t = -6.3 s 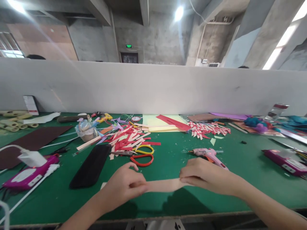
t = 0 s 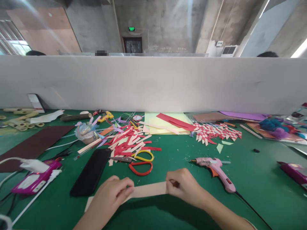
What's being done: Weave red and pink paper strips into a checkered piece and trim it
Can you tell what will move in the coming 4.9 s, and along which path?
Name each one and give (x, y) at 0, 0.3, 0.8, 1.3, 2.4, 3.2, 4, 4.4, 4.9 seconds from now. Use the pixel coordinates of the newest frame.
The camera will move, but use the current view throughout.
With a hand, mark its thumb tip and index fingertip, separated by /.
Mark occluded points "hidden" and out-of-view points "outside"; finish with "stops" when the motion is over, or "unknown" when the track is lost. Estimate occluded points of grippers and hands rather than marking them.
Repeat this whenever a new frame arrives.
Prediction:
wide pale pink paper strip: (136, 192) (122, 201) (139, 190) (159, 172) (158, 196) (149, 171) (160, 159) (156, 179) (159, 195)
left hand: (133, 185)/(129, 199) (124, 197)/(120, 206) (153, 188)/(148, 198) (116, 168)/(121, 163) (148, 157)/(144, 163) (155, 121)/(152, 133) (165, 155)/(167, 155) (153, 179)/(140, 188) (150, 182)/(152, 180)
right hand: (172, 186)/(171, 191) (193, 174)/(190, 180) (156, 190)/(160, 202) (173, 178)/(180, 191) (139, 157)/(148, 156) (157, 125)/(164, 138) (186, 118)/(186, 136) (179, 181)/(181, 177) (167, 201)/(166, 203)

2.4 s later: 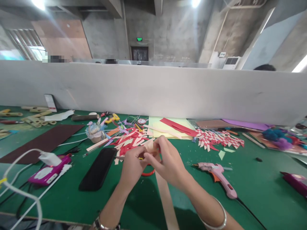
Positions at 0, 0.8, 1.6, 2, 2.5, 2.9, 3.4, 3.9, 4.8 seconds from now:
wide pale pink paper strip: (164, 188) (157, 166) (166, 157) (161, 176) (163, 194) (164, 191) stops
left hand: (154, 154)/(151, 160) (163, 123)/(160, 133) (171, 154)/(172, 154) (158, 176)/(147, 183) (154, 181)/(156, 179) (162, 205)/(160, 199) (156, 193)/(150, 201) (157, 192)/(148, 198) (145, 195)/(137, 198)
right hand: (148, 153)/(156, 153) (165, 126)/(170, 138) (191, 122)/(190, 137) (183, 178)/(185, 174) (170, 200)/(168, 202) (169, 196)/(167, 199) (172, 193)/(174, 196) stops

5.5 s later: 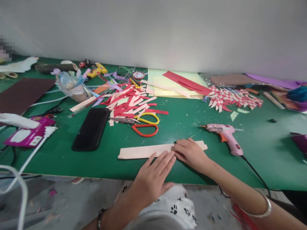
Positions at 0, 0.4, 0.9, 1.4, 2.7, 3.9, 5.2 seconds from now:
wide pale pink paper strip: (163, 149) (163, 151) (161, 152) (164, 149) (165, 149) (156, 160) (157, 158)
left hand: (174, 182)/(174, 159) (153, 182)/(155, 155) (124, 188)/(128, 158) (179, 188)/(175, 155) (154, 182)/(154, 154) (179, 160)/(174, 162) (183, 184)/(186, 160)
right hand: (172, 151)/(175, 153) (173, 151)/(175, 154) (173, 151)/(175, 153) (180, 152)/(183, 153) (150, 186)/(151, 158) (194, 157)/(193, 159) (191, 153)/(194, 157)

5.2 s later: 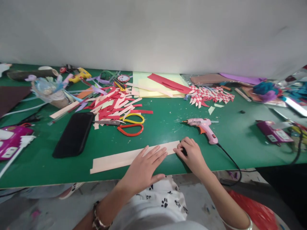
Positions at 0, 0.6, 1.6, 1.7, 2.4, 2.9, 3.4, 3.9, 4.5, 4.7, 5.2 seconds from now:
left hand: (167, 176)/(170, 155) (148, 189)/(152, 159) (121, 194)/(121, 165) (111, 194)/(111, 167) (112, 172)/(115, 166) (117, 167)/(118, 170) (117, 160)/(112, 169) (117, 159)/(112, 167) (108, 172)/(119, 163) (131, 181)/(134, 165) (134, 177)/(135, 162)
right hand: (175, 148)/(178, 151) (167, 157)/(164, 145) (171, 174)/(169, 150) (171, 174)/(170, 150) (134, 166)/(132, 164) (138, 160)/(136, 162) (134, 156)/(137, 160) (133, 155)/(137, 159) (133, 155)/(137, 158) (132, 155)/(137, 158) (148, 153)/(154, 155)

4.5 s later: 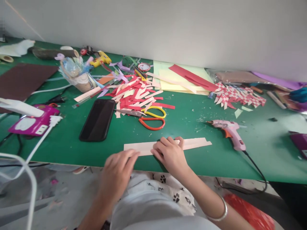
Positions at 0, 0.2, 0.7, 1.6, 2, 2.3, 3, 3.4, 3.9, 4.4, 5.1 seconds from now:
left hand: (131, 161)/(141, 154) (153, 172)/(154, 157) (153, 169)/(156, 155) (147, 166)/(158, 151) (146, 166)/(158, 151) (146, 166)/(158, 151) (195, 174)/(192, 150) (197, 174)/(196, 149) (197, 174)/(195, 148) (179, 173)/(178, 147) (168, 174)/(168, 147)
right hand: (154, 147)/(157, 151) (153, 148)/(157, 151) (170, 148)/(175, 151) (196, 144)/(198, 148) (201, 145)/(204, 148) (202, 144)/(204, 148) (200, 147)/(201, 150) (201, 145)/(201, 149) (201, 145)/(202, 149) (201, 146)/(202, 149) (168, 175)/(169, 149)

